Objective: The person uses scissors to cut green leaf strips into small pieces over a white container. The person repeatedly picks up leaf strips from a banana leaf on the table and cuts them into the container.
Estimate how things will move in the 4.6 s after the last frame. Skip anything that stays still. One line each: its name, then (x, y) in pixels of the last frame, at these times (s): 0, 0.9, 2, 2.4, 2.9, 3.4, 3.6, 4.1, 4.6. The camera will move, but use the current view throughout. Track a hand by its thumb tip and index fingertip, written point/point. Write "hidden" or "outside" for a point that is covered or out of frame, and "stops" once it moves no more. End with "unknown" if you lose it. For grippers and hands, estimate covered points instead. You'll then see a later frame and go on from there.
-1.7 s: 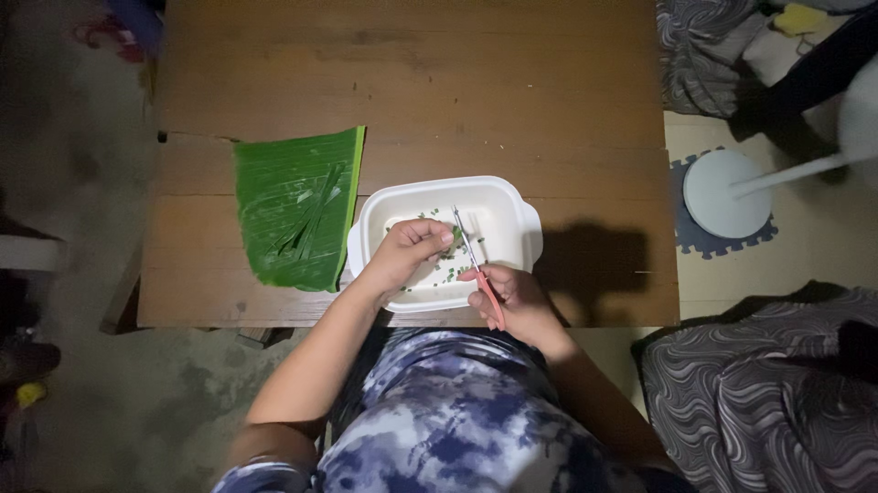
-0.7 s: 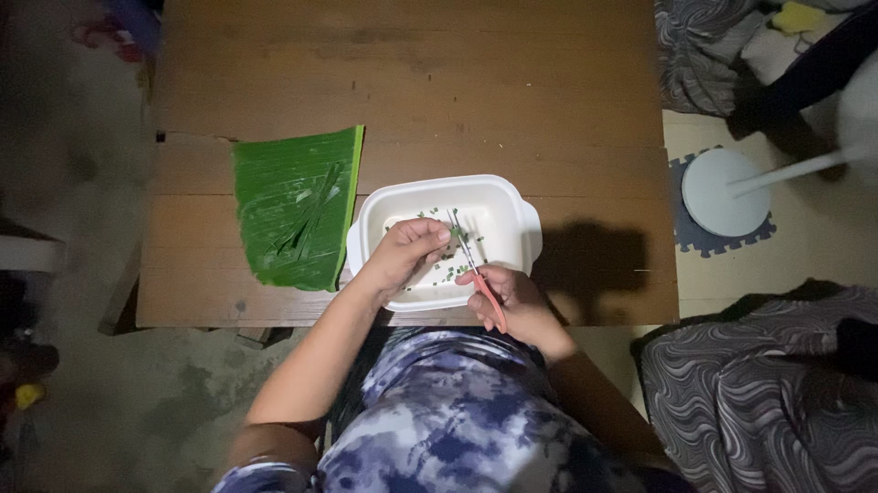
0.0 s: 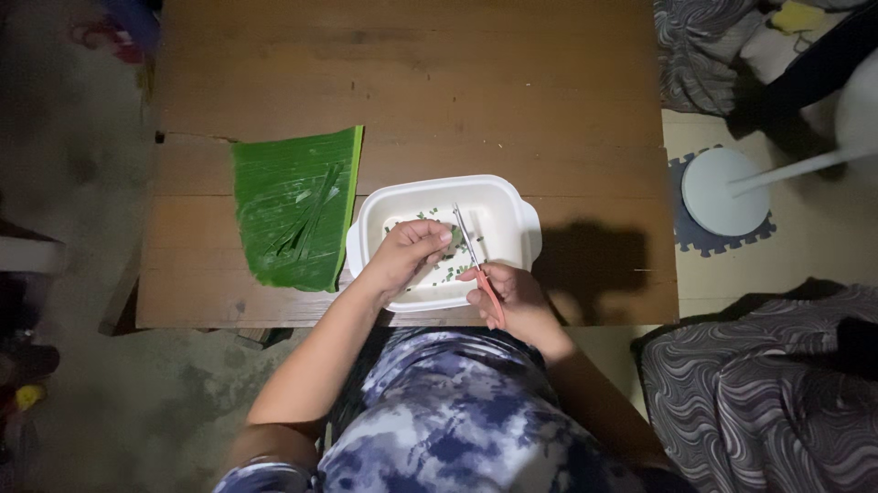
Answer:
left hand: (447, 236)/(456, 239) (447, 237)/(452, 238) (448, 240)/(451, 239) (442, 244)/(445, 242) (417, 246)/(419, 239) (301, 203)/(291, 193) (306, 201)/(294, 195) (303, 197)/(295, 195) (293, 188)/(286, 183)

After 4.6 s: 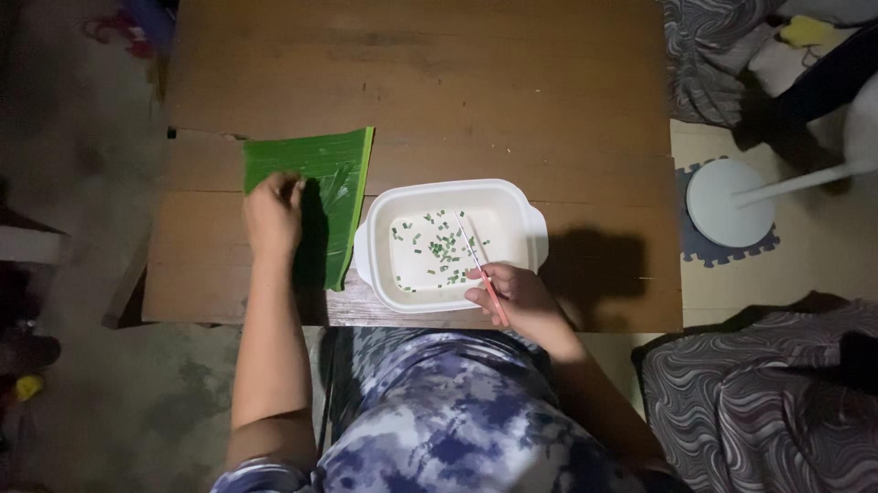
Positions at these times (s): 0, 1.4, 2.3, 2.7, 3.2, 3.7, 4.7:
scissors with pink handles: (483, 273) (498, 255) (491, 261) (486, 266) (483, 270) (474, 270) (474, 270)
green leaf strip: (300, 188) (466, 275) (456, 252) (437, 236) (436, 222) (442, 227) (444, 230)
left hand: (300, 183)/(293, 178) (458, 282)/(454, 284) (434, 259)/(440, 257) (426, 235)/(426, 238) (422, 228)/(425, 230) (430, 232)/(430, 234) (434, 234)/(434, 238)
right hand: (466, 294)/(468, 281) (474, 279)/(481, 258) (476, 285)/(474, 259) (489, 293)/(477, 268) (484, 302)/(483, 271) (478, 299)/(469, 273) (474, 293)/(465, 274)

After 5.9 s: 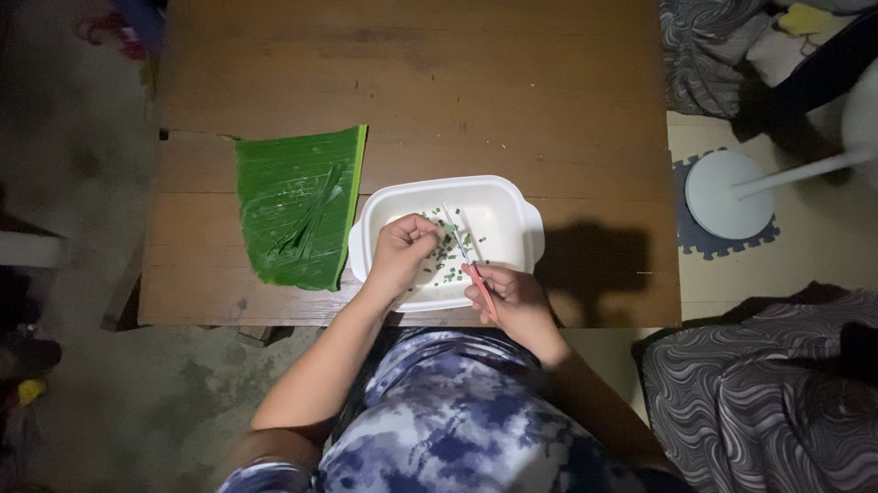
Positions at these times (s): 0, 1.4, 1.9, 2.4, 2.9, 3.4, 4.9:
left hand: (437, 236)/(440, 238) (443, 233)/(445, 237) (442, 235)/(444, 239) (443, 239)/(445, 240) (445, 234)/(447, 238) (443, 242)/(449, 240) (312, 207)/(302, 202)

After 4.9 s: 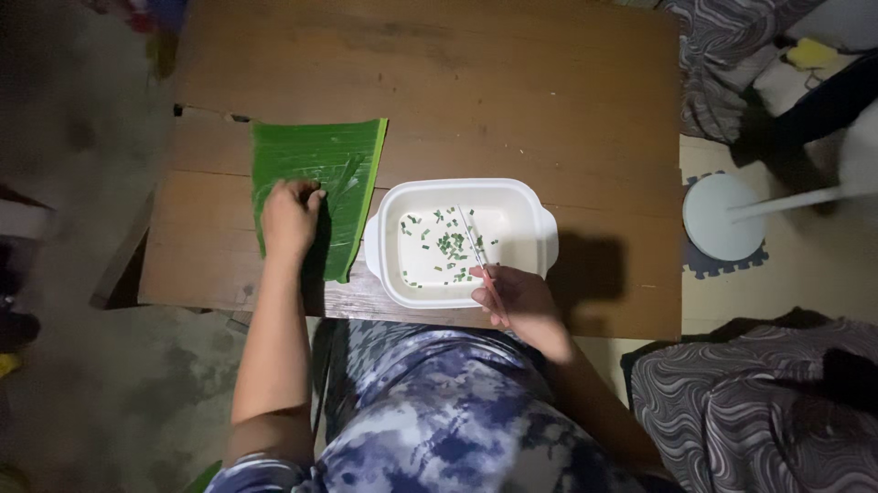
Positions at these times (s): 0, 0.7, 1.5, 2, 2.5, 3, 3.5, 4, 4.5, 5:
scissors with pink handles: (483, 268) (483, 271) (503, 240) (496, 246) (502, 246) (496, 264) (495, 272) (480, 273) stops
green leaf strip: hidden (310, 179) (471, 269) (468, 271) (468, 269) (448, 237) (443, 218) (441, 215) (454, 231) (454, 232)
left hand: (322, 195)/(312, 189) (301, 175)/(299, 175) (459, 277)/(463, 269) (458, 275)/(463, 264) (457, 272)/(456, 270) (430, 238)/(431, 237) (424, 224)/(427, 223) (424, 223)/(426, 222) (439, 236)/(441, 236) (440, 236)/(444, 236)
right hand: (482, 287)/(472, 274) (474, 298)/(470, 277) (483, 272)/(487, 247) (477, 280)/(484, 254) (480, 273)/(488, 247) (482, 291)/(479, 261) (494, 306)/(479, 272) (487, 299)/(478, 278) (480, 296)/(475, 280) (477, 295)/(476, 280)

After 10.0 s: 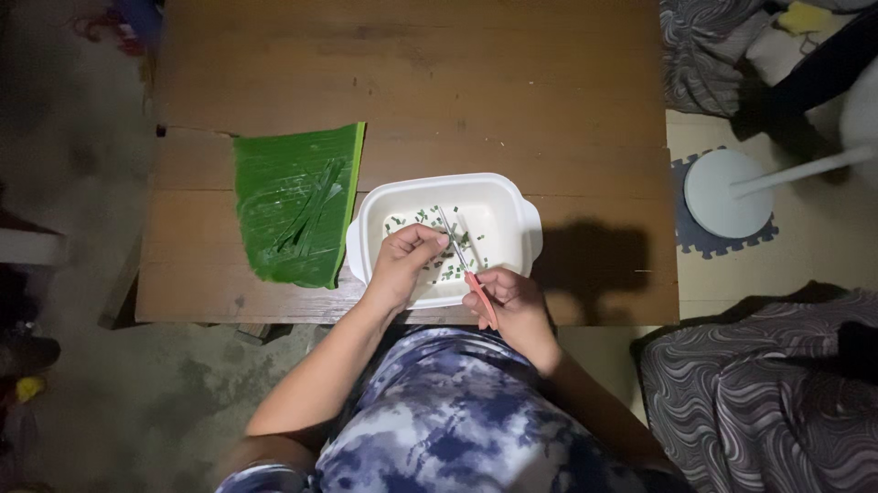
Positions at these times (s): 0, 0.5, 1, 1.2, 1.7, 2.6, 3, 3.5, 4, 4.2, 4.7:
green leaf strip: hidden hidden hidden hidden hidden hidden hidden hidden hidden (295, 171) (410, 225)
left hand: (443, 241)/(445, 245) (440, 237)/(441, 239) (440, 236)/(442, 241) (441, 237)/(443, 241) (440, 238)/(440, 242) (415, 239)/(419, 234) (297, 190)/(296, 178) (310, 189)/(307, 174) (305, 185)/(299, 175) (286, 179)/(281, 169) (393, 233)/(402, 227)

